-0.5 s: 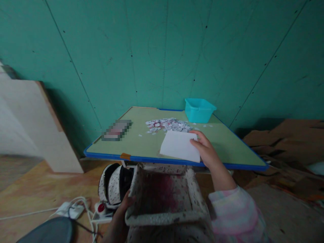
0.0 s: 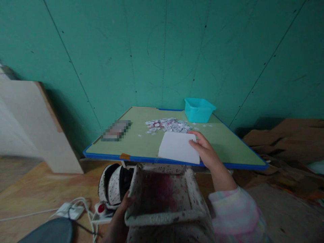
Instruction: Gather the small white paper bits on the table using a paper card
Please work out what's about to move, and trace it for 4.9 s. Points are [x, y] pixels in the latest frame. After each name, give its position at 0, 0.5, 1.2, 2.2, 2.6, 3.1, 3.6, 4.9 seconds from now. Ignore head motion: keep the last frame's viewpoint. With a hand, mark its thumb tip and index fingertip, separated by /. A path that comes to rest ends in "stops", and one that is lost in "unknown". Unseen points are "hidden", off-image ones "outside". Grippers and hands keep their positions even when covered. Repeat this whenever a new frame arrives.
white paper card: [179, 147] [180, 145] [180, 144] [176, 146] [177, 145] [188, 119] [171, 122] [169, 130]
left hand: [136, 197]/[139, 186] [136, 197]/[139, 186] [135, 197]/[138, 186] [134, 195]/[138, 185] [134, 196]/[137, 186] [128, 197]/[126, 191] [131, 195]/[130, 186] unknown
right hand: [189, 141]/[188, 134] [191, 140]/[190, 132] [191, 139]/[191, 132] [187, 142]/[185, 134] [188, 140]/[188, 132] [198, 118]/[201, 112] [179, 118]/[177, 112] [177, 124]/[174, 120]

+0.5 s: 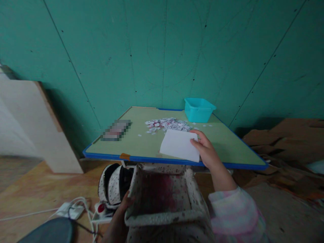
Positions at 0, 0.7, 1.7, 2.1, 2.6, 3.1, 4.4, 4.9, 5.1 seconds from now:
white paper card: [180, 145] [180, 144] [176, 146] [176, 145] [188, 119] [171, 122] [169, 130] [162, 137] [159, 140]
speckled rectangular waste bin: [163, 197] [163, 197] [161, 195] [161, 196] [160, 192] [161, 195] hidden hidden [156, 194]
left hand: [136, 197]/[139, 185] [135, 196]/[138, 186] [134, 195]/[138, 185] [134, 196]/[137, 185] [128, 197]/[126, 191] [131, 195]/[130, 186] unknown
right hand: [190, 140]/[190, 132] [191, 139]/[191, 132] [187, 142]/[185, 134] [188, 140]/[188, 132] [198, 118]/[201, 112] [179, 118]/[177, 112] [177, 124]/[174, 120] [171, 132]/[169, 126] [169, 136]/[165, 131]

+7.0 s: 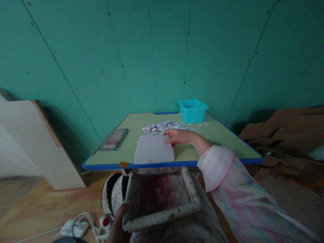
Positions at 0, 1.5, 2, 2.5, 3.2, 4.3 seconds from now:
white paper card: [154, 150] [170, 128] [172, 126] [169, 132] [169, 131] [165, 140]
right hand: [165, 143]/[163, 140] [175, 119]/[176, 122] [177, 118]/[179, 120] [172, 122]/[172, 122] [173, 121]/[173, 122] [167, 129]/[167, 128]

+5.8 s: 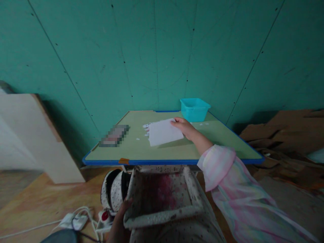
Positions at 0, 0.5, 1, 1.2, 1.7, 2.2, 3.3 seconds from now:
white paper card: [166, 132] [164, 136] [163, 140] [163, 140] [172, 126] [170, 129] [164, 141]
right hand: [169, 123]/[169, 124] [167, 127]/[168, 127] [167, 128]/[167, 129] [166, 129]/[167, 129] [177, 118]/[178, 119] [174, 119]/[175, 121] [167, 131]/[167, 130]

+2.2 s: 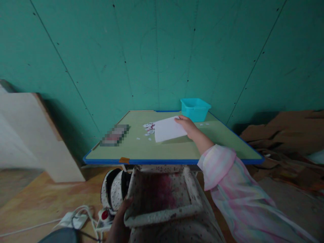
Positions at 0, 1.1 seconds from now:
white paper card: [170, 129] [164, 141]
right hand: [175, 119]/[176, 121] [167, 131]/[167, 130]

